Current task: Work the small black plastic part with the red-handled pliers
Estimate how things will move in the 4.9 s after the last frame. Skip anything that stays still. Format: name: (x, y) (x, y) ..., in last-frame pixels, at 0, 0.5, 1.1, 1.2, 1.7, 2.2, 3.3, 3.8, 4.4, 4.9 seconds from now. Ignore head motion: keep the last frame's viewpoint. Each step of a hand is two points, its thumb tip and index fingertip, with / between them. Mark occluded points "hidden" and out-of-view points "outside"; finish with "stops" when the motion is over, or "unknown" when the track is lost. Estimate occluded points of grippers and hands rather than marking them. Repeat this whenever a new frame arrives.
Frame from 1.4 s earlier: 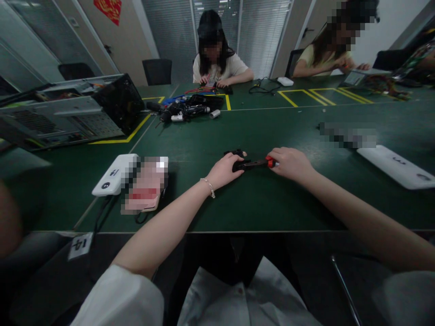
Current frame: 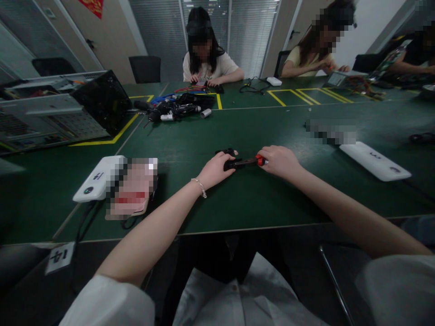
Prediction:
red-handled pliers: (256, 160) (256, 160) (256, 161) (255, 160) (256, 160) (256, 161) (257, 161) (256, 160) (257, 160) (265, 154)
right hand: (261, 161)/(260, 159) (262, 161)/(260, 159) (262, 162)/(260, 159) (262, 162)/(260, 159) (262, 162)/(260, 159) (262, 163)/(260, 160) (261, 163)/(260, 160) (262, 163)/(260, 160) (261, 162)/(260, 160) (267, 156)/(268, 154)

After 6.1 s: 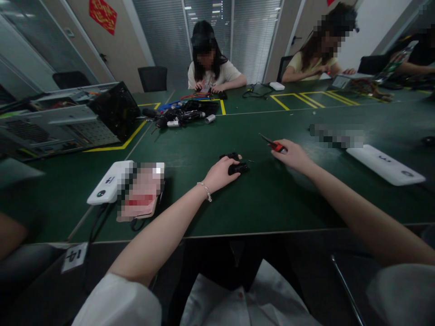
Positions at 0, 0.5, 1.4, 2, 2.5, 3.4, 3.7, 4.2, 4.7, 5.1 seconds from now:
red-handled pliers: (274, 145) (273, 146) (287, 140) (286, 142) (289, 140) (258, 162) stops
right hand: (272, 152)/(268, 147) (271, 152)/(267, 143) (283, 138)/(273, 134) (292, 130)/(271, 142) (282, 140)/(272, 142) (261, 165)/(259, 159) (260, 166)/(258, 159) (261, 164)/(260, 160) stops

